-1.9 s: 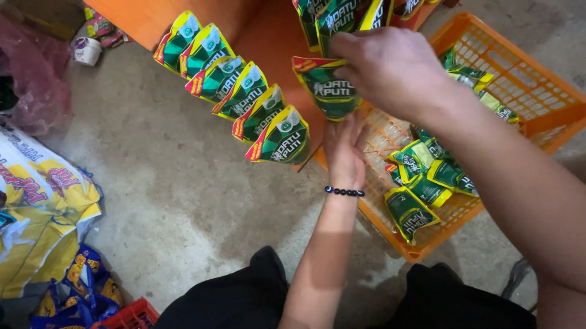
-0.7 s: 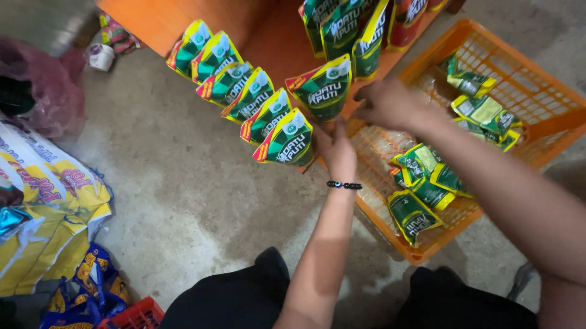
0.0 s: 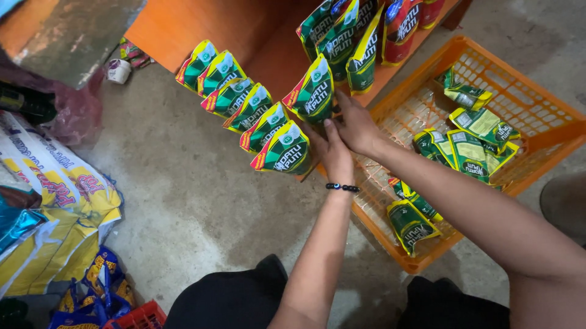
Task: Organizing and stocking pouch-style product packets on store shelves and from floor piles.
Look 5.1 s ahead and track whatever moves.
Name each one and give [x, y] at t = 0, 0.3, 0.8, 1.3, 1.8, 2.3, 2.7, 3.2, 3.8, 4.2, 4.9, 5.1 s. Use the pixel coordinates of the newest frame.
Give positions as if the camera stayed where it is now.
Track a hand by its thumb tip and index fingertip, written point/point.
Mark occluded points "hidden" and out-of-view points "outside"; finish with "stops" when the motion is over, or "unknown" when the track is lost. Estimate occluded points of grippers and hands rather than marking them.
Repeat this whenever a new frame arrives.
green Datu Puti pouch: [312, 92] [307, 90] [300, 86] [289, 80] [281, 70] [278, 62] [279, 60] [277, 65] stops
green Datu Puti pouch: [285, 152] [285, 152] [285, 152] [285, 152] [285, 152] [285, 152] [285, 152] [285, 152] [281, 166] stops
left hand: [328, 122]/[302, 116] [326, 120]/[302, 117] [321, 116]/[301, 117] [312, 106]/[289, 108] [299, 98]/[281, 101] [295, 90]/[279, 90] [298, 87]/[278, 84] [350, 159]/[326, 147] [298, 185]/[272, 179] [298, 185]/[275, 180] stops
right hand: [329, 121]/[336, 87] [327, 119]/[330, 87] [311, 119]/[314, 90] [308, 107]/[310, 85] [305, 102]/[308, 85] [313, 111]/[308, 89] [314, 113]/[308, 94] [328, 127]/[321, 115] [303, 182]/[300, 153] [304, 174]/[300, 149] [305, 161]/[302, 151] [305, 160]/[305, 153]

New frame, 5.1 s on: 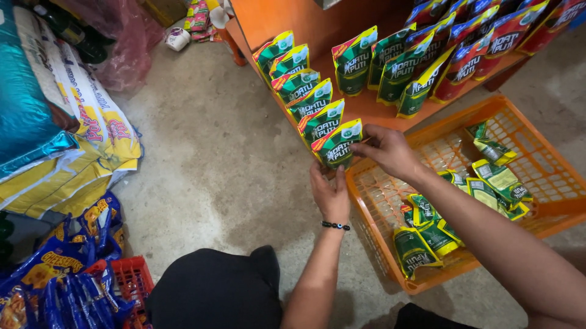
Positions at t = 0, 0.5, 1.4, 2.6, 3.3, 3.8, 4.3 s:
green Datu Puti pouch: [338, 145] [345, 142] [368, 117] [372, 94] [360, 83] [364, 79] [373, 73]
left hand: [341, 168]/[321, 157] [346, 166]/[324, 151] [366, 140]/[350, 130] [377, 120]/[348, 110] [366, 110]/[338, 105] [361, 109]/[339, 102] [366, 105]/[347, 98]
right hand: [354, 146]/[354, 141] [360, 144]/[361, 138] [382, 121]/[383, 108] [378, 122]/[387, 100] [363, 113]/[374, 86] [365, 109]/[376, 85] [366, 116]/[373, 94]

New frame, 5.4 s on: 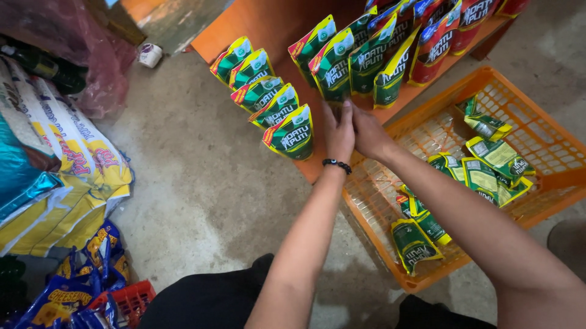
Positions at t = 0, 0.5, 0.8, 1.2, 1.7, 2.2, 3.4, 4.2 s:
green Datu Puti pouch: [291, 134] [291, 134] [288, 131] [305, 136] [338, 102] [353, 82] [360, 71] [360, 72]
left hand: [347, 103]/[326, 91] [303, 159]/[286, 156] [293, 153]/[282, 143] [305, 155]/[298, 150] [337, 126]/[326, 121] [351, 109]/[337, 109] [358, 97]/[343, 93] [364, 103]/[328, 89]
right hand: [342, 123]/[340, 107] [334, 133]/[332, 107] [308, 150]/[312, 120] [317, 149]/[324, 131] [344, 118]/[354, 100] [351, 113]/[369, 88] [354, 110]/[376, 87] [357, 107]/[367, 91]

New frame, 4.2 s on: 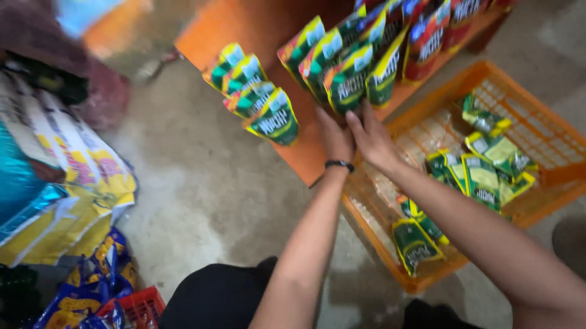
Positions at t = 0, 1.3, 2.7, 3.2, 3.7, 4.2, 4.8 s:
green Datu Puti pouch: [274, 119] [274, 119] [273, 122] [338, 117] [362, 103] [361, 104] [367, 103]
left hand: [357, 109]/[321, 96] [351, 109]/[308, 92] [280, 142]/[271, 142] [339, 144]/[325, 129] [359, 130]/[346, 121] [368, 130]/[346, 114] [354, 161]/[340, 162]
right hand: [348, 113]/[360, 98] [343, 113]/[358, 98] [287, 139]/[290, 112] [345, 128]/[356, 116] [370, 112]/[380, 94] [375, 130]/[382, 99] [415, 140]/[420, 136]

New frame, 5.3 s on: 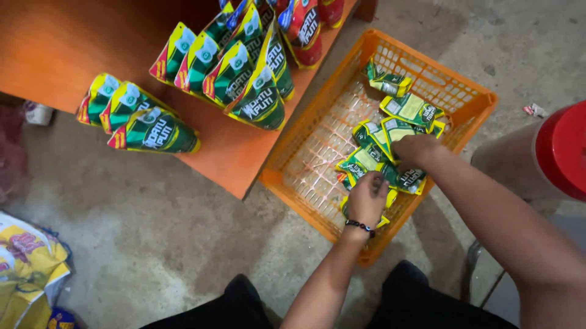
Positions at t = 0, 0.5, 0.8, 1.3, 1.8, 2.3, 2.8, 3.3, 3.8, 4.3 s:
green Datu Puti pouch: [399, 134] [403, 147] [397, 143] [348, 167] [324, 168] [321, 171] [324, 172] [325, 171] [317, 166] [323, 164]
left hand: [387, 182]/[381, 176] [388, 153]/[386, 117] [391, 153]/[391, 146] [342, 156]/[354, 153] [319, 163]/[329, 158] [320, 164]/[331, 162] [324, 164]/[334, 160] [325, 165]/[334, 161] [323, 163]/[323, 156] [334, 169]/[331, 156]
right hand: [401, 178]/[401, 153] [400, 137]/[399, 136] [393, 113]/[395, 105] [351, 140]/[352, 128] [349, 171]/[344, 160] [339, 174]/[336, 160] [337, 179]/[332, 169] [340, 178]/[342, 149] [340, 171]/[331, 150] [359, 175]/[336, 151]

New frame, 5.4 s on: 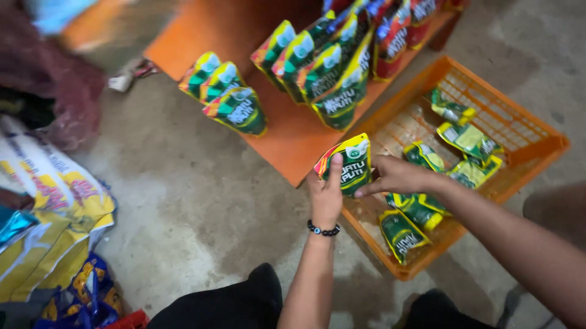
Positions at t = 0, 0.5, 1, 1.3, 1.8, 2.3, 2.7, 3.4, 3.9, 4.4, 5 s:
green Datu Puti pouch: [347, 166] [299, 156] [293, 153] [281, 143] [272, 129] [275, 130] [276, 132] [277, 134] [276, 133] [273, 130] [272, 119]
green Datu Puti pouch: [238, 111] [238, 111] [238, 111] [238, 111] [238, 111] [238, 111] [255, 104] [258, 108] [259, 97] [254, 95] [254, 95]
left hand: [335, 156]/[338, 150] [298, 158]/[286, 147] [302, 171]/[286, 164] [288, 161]/[273, 155] [283, 148]/[268, 145] [263, 149]/[256, 133] [262, 133]/[262, 134] [264, 138]/[263, 137] [262, 127]/[261, 130] [253, 148]/[259, 150] [279, 139]/[273, 138]
right hand: [359, 199]/[349, 181] [309, 175]/[302, 155] [308, 173]/[309, 149] [294, 161]/[300, 139] [286, 148]/[291, 126] [284, 154]/[292, 125] [284, 153]/[296, 128] [285, 153]/[294, 129] [286, 151]/[295, 129] [287, 148]/[297, 130] [287, 137]/[296, 111]

